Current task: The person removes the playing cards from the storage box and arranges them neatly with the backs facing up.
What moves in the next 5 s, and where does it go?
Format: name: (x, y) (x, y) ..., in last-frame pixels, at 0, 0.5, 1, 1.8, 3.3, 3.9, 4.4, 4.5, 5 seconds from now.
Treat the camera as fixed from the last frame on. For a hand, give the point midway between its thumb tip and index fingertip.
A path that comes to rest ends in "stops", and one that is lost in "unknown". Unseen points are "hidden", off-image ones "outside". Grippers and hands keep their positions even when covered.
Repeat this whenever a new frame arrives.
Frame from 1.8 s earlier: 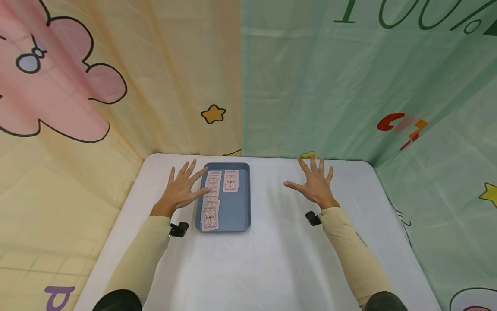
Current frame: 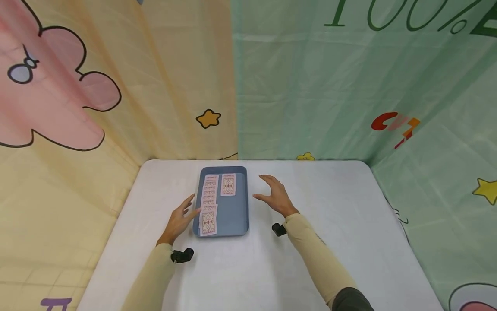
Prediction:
pink-backed playing card: (208, 222) (208, 222) (208, 222) (208, 222) (209, 223) (211, 222) (211, 220) (213, 217) (223, 207)
left hand: (194, 202) (194, 208) (194, 213) stops
right hand: (255, 186) (241, 193) (227, 199) (215, 206) (207, 220) (207, 218) (209, 212) (211, 210) (222, 198)

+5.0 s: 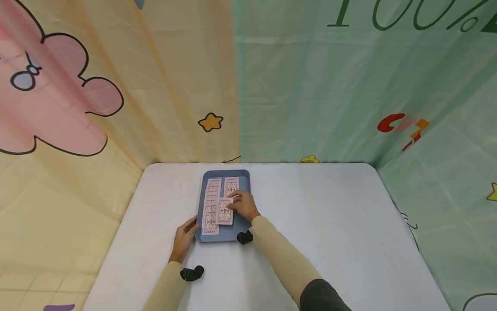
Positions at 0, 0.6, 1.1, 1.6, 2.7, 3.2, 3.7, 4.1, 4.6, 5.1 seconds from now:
pink-backed playing card: (225, 212) (237, 197) (251, 188) (261, 182) stops
right hand: (224, 203) (238, 188) (252, 179) (263, 174) (265, 177) (267, 176) (261, 179) (246, 186) (226, 199) (215, 208)

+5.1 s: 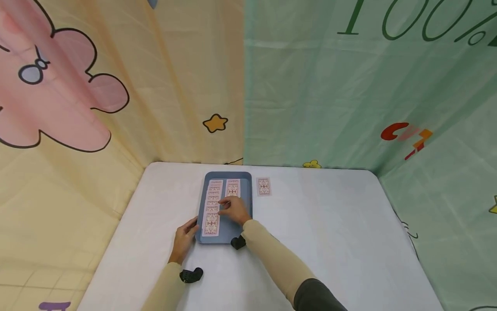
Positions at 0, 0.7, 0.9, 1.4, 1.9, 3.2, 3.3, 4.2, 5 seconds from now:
pink-backed playing card: (210, 224) (210, 224) (211, 224) (210, 225) (211, 225) (216, 219) (217, 219) (239, 203) (262, 198)
right hand: (216, 210) (209, 217) (209, 217) (209, 219) (209, 221) (215, 211) (216, 210) (240, 195) (264, 190)

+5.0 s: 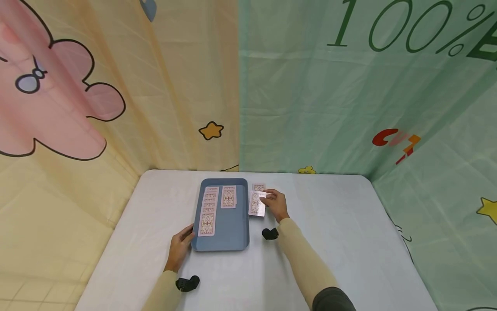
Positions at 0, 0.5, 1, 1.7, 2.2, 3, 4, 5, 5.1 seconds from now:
pink-backed playing card: (258, 204) (263, 210) (262, 214) stops
right hand: (260, 196) (264, 202) (263, 207) (265, 208) (265, 207) (236, 204) (208, 213) (207, 217) (206, 218)

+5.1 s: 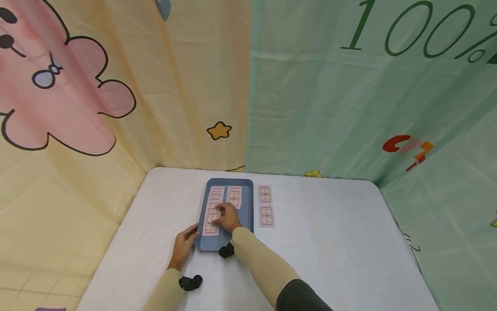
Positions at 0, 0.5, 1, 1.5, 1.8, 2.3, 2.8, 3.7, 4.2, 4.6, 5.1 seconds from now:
pink-backed playing card: (211, 224) (211, 225) (211, 227) (212, 226) (212, 226) (217, 222) (230, 220) (256, 225) (269, 230) (270, 239) (270, 243)
right hand: (211, 217) (210, 219) (210, 222) (210, 223) (211, 220) (217, 213) (230, 211) (256, 214) (270, 221) (272, 230) (270, 233)

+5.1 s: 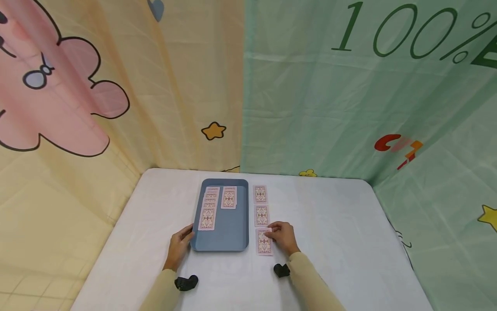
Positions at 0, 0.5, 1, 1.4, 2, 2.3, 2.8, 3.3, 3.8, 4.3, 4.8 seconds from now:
right hand: (265, 233) (265, 232) (268, 231) (265, 221) (239, 207) (224, 208) (210, 210) (206, 213) (205, 216) (205, 219) (207, 213)

